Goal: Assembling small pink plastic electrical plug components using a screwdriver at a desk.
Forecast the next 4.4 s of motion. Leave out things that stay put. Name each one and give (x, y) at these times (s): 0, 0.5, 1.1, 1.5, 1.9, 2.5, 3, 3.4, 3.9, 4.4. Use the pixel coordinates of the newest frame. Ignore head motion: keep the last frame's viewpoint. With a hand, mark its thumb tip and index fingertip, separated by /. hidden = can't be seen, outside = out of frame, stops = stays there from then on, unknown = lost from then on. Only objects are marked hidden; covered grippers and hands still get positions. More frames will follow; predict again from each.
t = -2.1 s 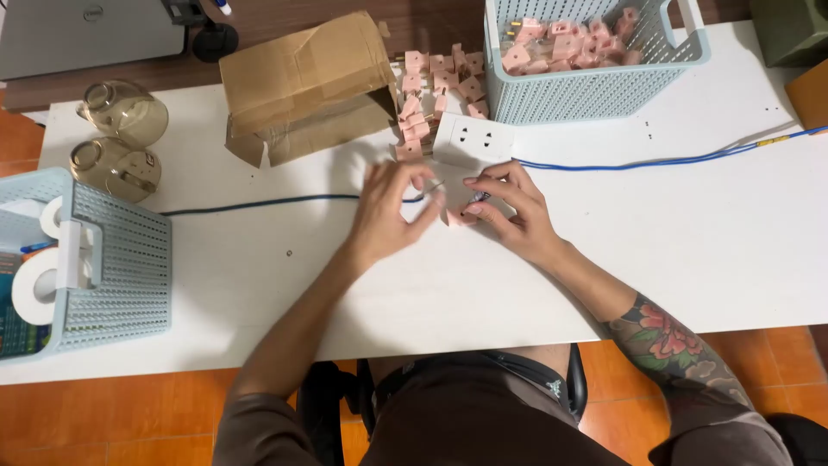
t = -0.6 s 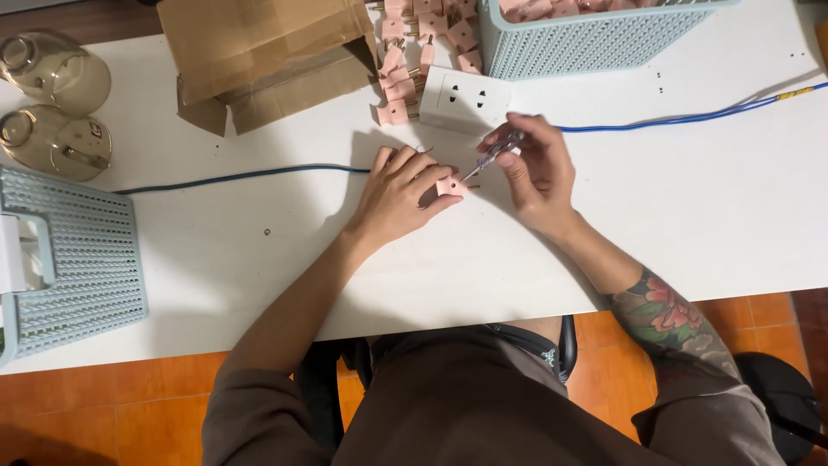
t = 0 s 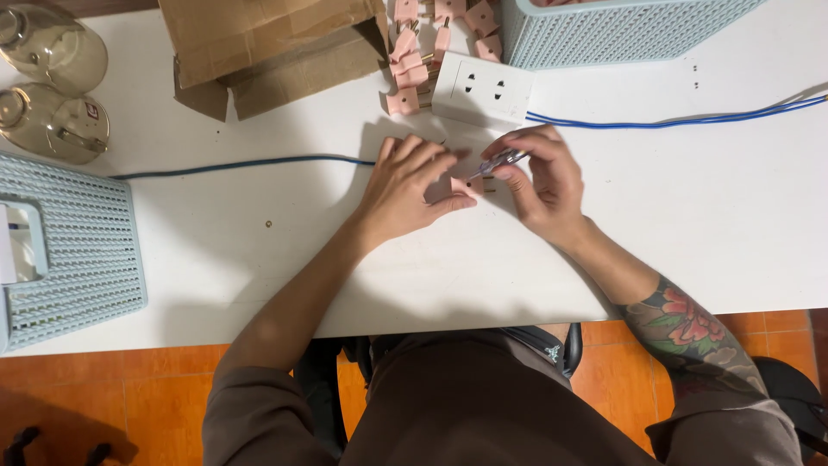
clear-handled screwdriver: (497, 163) (512, 152) (500, 163) (498, 166) (493, 169) (489, 132) (547, 108) (534, 131) (488, 166) (481, 169)
pink plug body with brass pins: (466, 189) (469, 188) (467, 189) (466, 189) (466, 187) (461, 161) (464, 152) (451, 150) (420, 130) (425, 136)
dark blue cable with stripped ends: (272, 160) (266, 160) (274, 156) (271, 156) (272, 159) (267, 163) (271, 160) (260, 162) (254, 164) (251, 167)
left hand: (476, 201)/(460, 164) (414, 138)/(441, 137) (471, 200)/(461, 179) (470, 200)/(458, 179) (470, 197)/(458, 177) (469, 173)/(453, 148) (459, 156)/(443, 150) (441, 134)/(431, 170) (406, 119)/(410, 158) (410, 122)/(411, 159)
right hand: (497, 166)/(508, 138) (522, 149)/(539, 119) (502, 166)/(506, 138) (497, 169)/(501, 145) (496, 170)/(495, 150) (484, 129)/(483, 97) (569, 98)/(574, 64) (497, 124)/(495, 116) (466, 169)/(464, 158) (465, 172)/(460, 163)

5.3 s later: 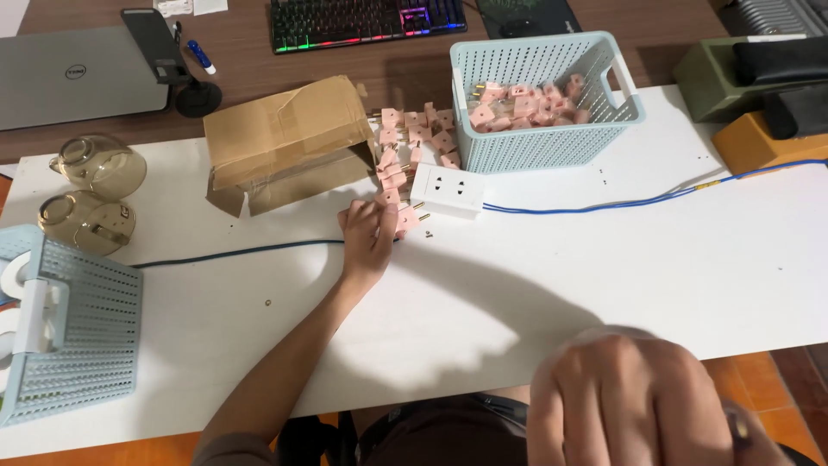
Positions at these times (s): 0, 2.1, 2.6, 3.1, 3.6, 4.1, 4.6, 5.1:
clear-handled screwdriver: hidden hidden hidden hidden (598, 257) (555, 307) (583, 308) (506, 273)
left hand: (387, 208)/(396, 241) (405, 214)/(404, 244) (403, 216)/(404, 246) (399, 217)/(403, 247) (402, 215)/(405, 244) (395, 217)/(398, 246) (401, 215)/(405, 243) (405, 220)/(401, 246)

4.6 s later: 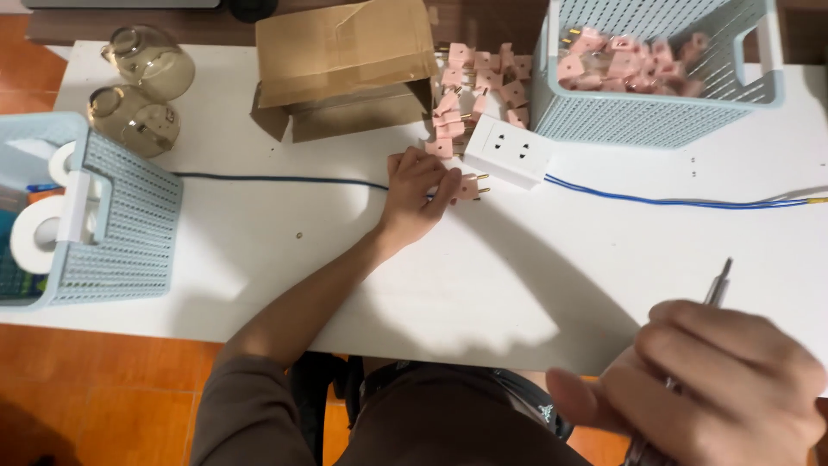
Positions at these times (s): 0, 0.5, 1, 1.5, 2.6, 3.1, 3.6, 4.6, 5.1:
clear-handled screwdriver: (692, 343) (572, 265) (526, 235) (510, 239) (512, 233) (518, 230) (539, 216) (527, 178) (520, 191)
pink plug body with brass pins: (467, 188) (470, 194) (487, 219) (484, 232) (479, 226) (475, 226) (479, 225) (488, 215) (485, 215)
pink plug cover: hidden hidden hidden hidden hidden (483, 218) (503, 205) (509, 197) (509, 197)
left hand: (456, 173)/(453, 204) (458, 179)/(448, 206) (478, 203)/(456, 231) (484, 226)/(474, 215) (478, 244)/(488, 199) (477, 242)/(486, 196) (476, 243)/(487, 193) (495, 226)/(488, 207) (491, 224)/(488, 205)
right hand: (549, 353)/(637, 412) (498, 267)/(527, 285) (486, 237)/(495, 205) (485, 247)/(493, 222) (488, 243)/(492, 217) (490, 234)/(496, 218) (511, 202)/(516, 209) (537, 174)/(530, 147) (527, 193)/(521, 172)

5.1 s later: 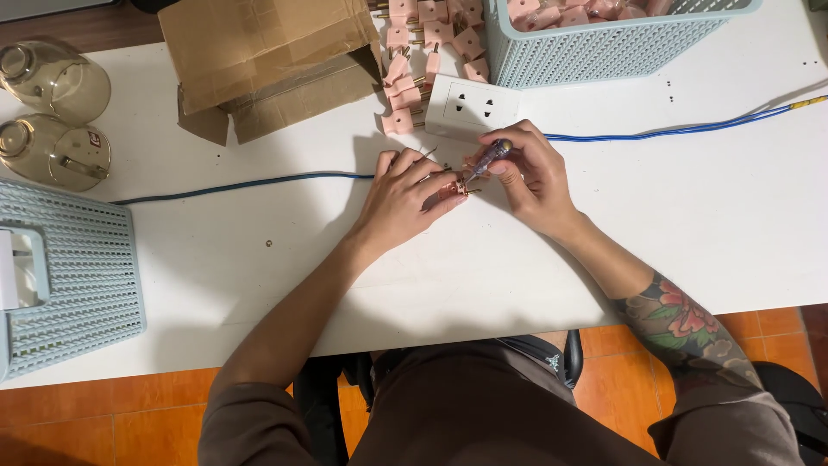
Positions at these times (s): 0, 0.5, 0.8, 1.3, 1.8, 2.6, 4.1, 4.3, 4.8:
clear-handled screwdriver: (486, 160) (482, 166) (480, 169) (480, 179) (477, 180) (478, 187) (476, 185) (468, 187) (474, 180)
right hand: (494, 162)/(484, 139) (489, 170)/(485, 143) (479, 176)/(482, 142) (476, 182)/(471, 159) (484, 170)/(472, 150) (479, 187)/(462, 164) (473, 185)/(469, 166) (473, 191)/(465, 174) (479, 183)/(472, 158)

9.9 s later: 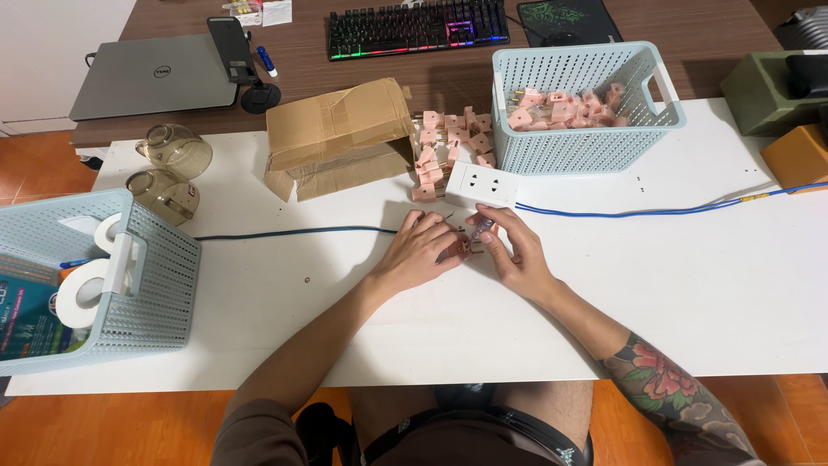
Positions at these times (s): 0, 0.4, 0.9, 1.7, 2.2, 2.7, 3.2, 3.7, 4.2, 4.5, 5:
clear-handled screwdriver: (481, 228) (492, 221) (503, 215) (505, 211) (515, 197) (506, 215) (499, 220) (500, 215) hidden hidden hidden
dark blue cable with stripped ends: (321, 229) (322, 228) (318, 228) (318, 227) (313, 228) (309, 225) (301, 225) (316, 232) stops
left hand: (464, 255)/(457, 242) (468, 255)/(460, 242) (457, 240)/(454, 225) (451, 235)/(451, 220) (445, 229)/(445, 204) (427, 220)/(422, 218) (416, 211)/(416, 214) (433, 227)/(433, 233) (440, 234)/(437, 238) (444, 236)/(440, 240) (434, 226)/(433, 231)
right hand: (482, 234)/(476, 206) (490, 229)/(493, 200) (503, 216)/(509, 189) (505, 212)/(511, 184) (510, 200)/(521, 190) (515, 218)/(509, 212) (503, 223)/(500, 217) (488, 223)/(486, 208) (463, 237)/(461, 227) (461, 239)/(461, 235) (480, 225)/(481, 221)

